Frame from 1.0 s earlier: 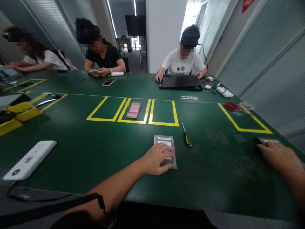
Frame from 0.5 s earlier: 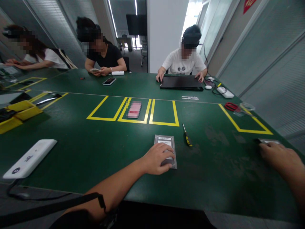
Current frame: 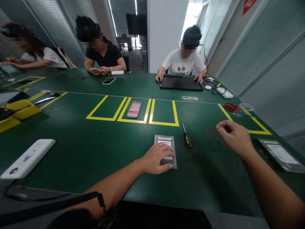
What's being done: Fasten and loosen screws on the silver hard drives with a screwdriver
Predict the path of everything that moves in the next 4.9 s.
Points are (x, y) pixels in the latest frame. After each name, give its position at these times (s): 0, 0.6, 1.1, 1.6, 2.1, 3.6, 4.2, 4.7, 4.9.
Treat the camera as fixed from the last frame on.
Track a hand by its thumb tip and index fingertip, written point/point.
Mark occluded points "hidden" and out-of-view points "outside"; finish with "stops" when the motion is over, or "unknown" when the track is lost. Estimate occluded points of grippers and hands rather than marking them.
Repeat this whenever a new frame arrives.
left hand: (171, 167)/(175, 158) (167, 153)/(167, 150) (165, 150)/(166, 145) (168, 153)/(169, 148) (167, 150)/(169, 149) (175, 132)/(175, 133) (173, 135)/(173, 136) stops
right hand: (218, 128)/(218, 129) (172, 143)/(173, 145) (170, 147)/(173, 149) (168, 149)/(170, 152) (169, 148)/(169, 152) (187, 142)/(189, 138) stops

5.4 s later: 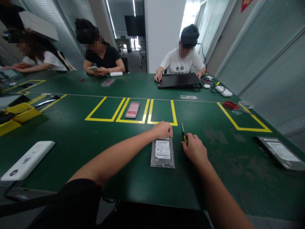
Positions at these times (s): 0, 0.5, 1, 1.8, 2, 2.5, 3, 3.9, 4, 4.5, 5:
black and yellow screwdriver: (184, 135) (184, 135) (184, 135) (188, 134) (192, 131) (194, 125) (181, 120) (179, 124) (179, 124) (178, 124) (177, 124)
left hand: (170, 136)/(170, 137) (170, 135)/(170, 137) (170, 136)/(171, 137) (171, 144)/(170, 139) (170, 154)/(171, 146) (168, 173)/(178, 157) stops
right hand: (183, 142)/(187, 138) (184, 142)/(187, 138) (184, 142)/(187, 138) (190, 138)/(192, 138) (194, 133)/(195, 132) (198, 120)/(196, 121) (182, 116)/(183, 113) (181, 120)/(182, 118) (181, 120)/(182, 118) (181, 121)/(182, 118) (179, 122)/(181, 115)

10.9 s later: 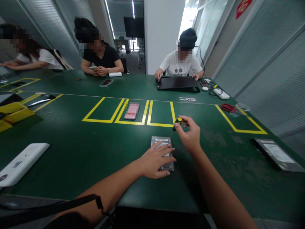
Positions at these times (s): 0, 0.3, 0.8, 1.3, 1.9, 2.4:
black and yellow screwdriver: (175, 126) (175, 126) (195, 129) (192, 138) (188, 140) (189, 142)
right hand: (177, 124)/(179, 117) (176, 125)/(177, 120) (194, 132)/(194, 126) (195, 147)/(188, 140) (189, 150)/(184, 142) (213, 143)/(214, 140)

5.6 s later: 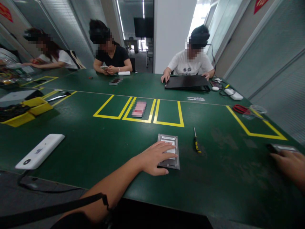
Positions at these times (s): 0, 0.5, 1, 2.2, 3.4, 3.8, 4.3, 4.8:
black and yellow screwdriver: (196, 141) (196, 141) (196, 141) (196, 141) (196, 141) (195, 138) (200, 134) (202, 133)
left hand: (168, 175)/(178, 157) (168, 174)/(178, 156) (169, 174)/(178, 156) (168, 147)/(169, 145) (159, 140)/(161, 141) (157, 139)/(158, 139) (160, 140)/(160, 141) (160, 149)/(160, 149)

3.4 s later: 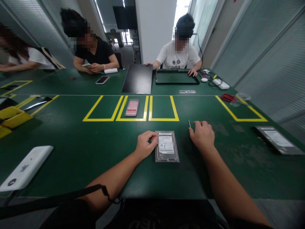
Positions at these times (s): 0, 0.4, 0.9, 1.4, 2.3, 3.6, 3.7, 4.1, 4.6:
black and yellow screwdriver: (191, 128) (192, 132) (197, 128) (200, 128) (202, 130) (204, 131) (204, 132) (203, 134) (203, 140)
left hand: (156, 138)/(159, 138) (155, 137)/(155, 136) (157, 138)/(158, 138) (159, 146)/(158, 146) (171, 162)/(172, 162) (157, 146)/(158, 146) (157, 146)/(158, 146) (157, 145)/(157, 145) (157, 146)/(157, 144)
right hand: (191, 128)/(195, 124) (188, 133)/(194, 132) (193, 128)/(196, 128) (191, 124)/(195, 120) (188, 124)/(191, 122) (190, 124)/(194, 122) (190, 124)/(194, 122) (190, 124)/(193, 122) (180, 123)/(178, 119)

